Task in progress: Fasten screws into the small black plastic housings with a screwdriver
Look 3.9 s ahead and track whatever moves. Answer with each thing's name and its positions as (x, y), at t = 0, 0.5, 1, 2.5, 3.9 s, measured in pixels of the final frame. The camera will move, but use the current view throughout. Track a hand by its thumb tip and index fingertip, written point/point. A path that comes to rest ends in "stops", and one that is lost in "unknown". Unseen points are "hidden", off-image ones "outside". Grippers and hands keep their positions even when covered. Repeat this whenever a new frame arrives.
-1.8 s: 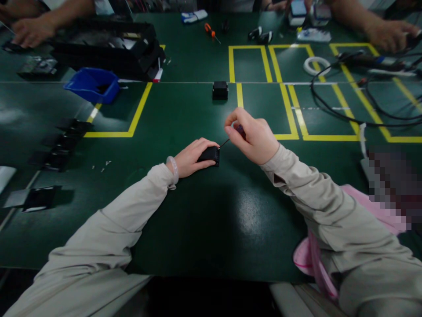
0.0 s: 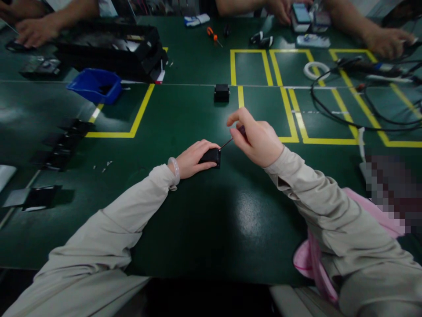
screwdriver with dark red handle: (235, 137) (233, 139) (235, 138) (236, 136) (244, 130)
left hand: (217, 164)/(220, 150) (217, 164)/(220, 150) (217, 164)/(221, 150) (212, 163)/(212, 142) (220, 149)/(218, 144)
right hand: (232, 131)/(227, 127) (231, 132)/(228, 128) (233, 131)/(229, 125) (234, 130)/(230, 125) (242, 125)/(237, 118)

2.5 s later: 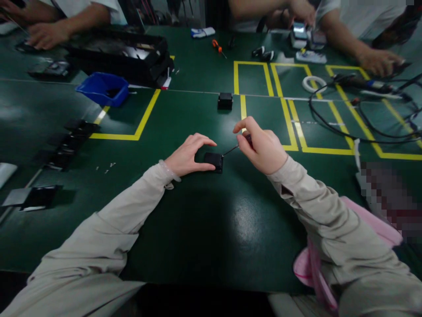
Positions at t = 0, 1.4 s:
screwdriver with dark red handle: (239, 144) (248, 138)
left hand: (215, 168)/(215, 148) (223, 155)/(221, 149)
right hand: (239, 138)/(234, 132) (247, 134)/(242, 127)

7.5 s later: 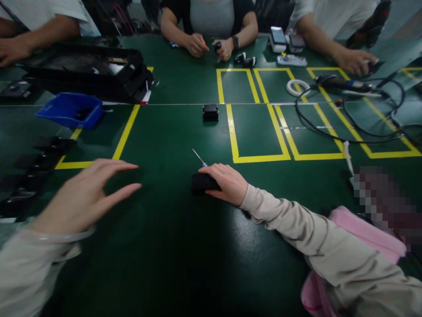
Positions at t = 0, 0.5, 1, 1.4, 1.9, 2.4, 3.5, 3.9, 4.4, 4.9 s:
screwdriver with dark red handle: (204, 163) (206, 163) (214, 154) (221, 152) (216, 157) (216, 157) (211, 153) (213, 156) (211, 154) (216, 155)
black plastic cover plate: hidden (195, 180) (195, 164) (194, 158) (203, 165) (213, 169) (210, 165) (211, 170) (210, 167) (224, 151)
left hand: (151, 190)/(149, 168) (203, 190)/(200, 175) (192, 152)/(194, 171) (190, 151)/(195, 159) (204, 170)/(200, 156) (213, 181)/(206, 155) (209, 176)/(206, 158) (206, 175)/(206, 165) (204, 171)/(203, 172) (207, 191)/(202, 169)
right hand: (207, 191)/(199, 173) (207, 191)/(200, 173) (212, 176)/(210, 161) (219, 168)/(217, 161) (214, 175)/(209, 156) (213, 169)/(217, 172) (211, 179)/(212, 157) (213, 169)/(213, 167) (214, 177)/(211, 158) (219, 162)/(225, 152)

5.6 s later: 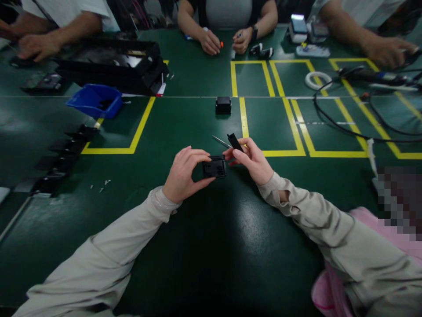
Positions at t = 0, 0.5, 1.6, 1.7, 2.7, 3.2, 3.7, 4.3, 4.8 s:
small black plastic housing: (214, 166) (215, 166) (213, 164) (213, 164) (205, 160) (203, 160) (215, 171) (216, 179) (215, 179)
left hand: (213, 176)/(210, 161) (213, 176)/(210, 160) (212, 174)/(209, 155) (212, 174)/(209, 155) (197, 153)/(215, 165) (196, 154)/(214, 166) (215, 178)/(211, 167) (217, 186)/(215, 172) (216, 186)/(214, 172)
right hand: (233, 151)/(234, 148) (232, 152)/(233, 149) (232, 152)/(232, 149) (231, 153)/(232, 149) (233, 152)/(232, 149) (233, 153)/(231, 150) (235, 150)/(235, 146) (227, 158)/(231, 147) (226, 161)/(230, 149)

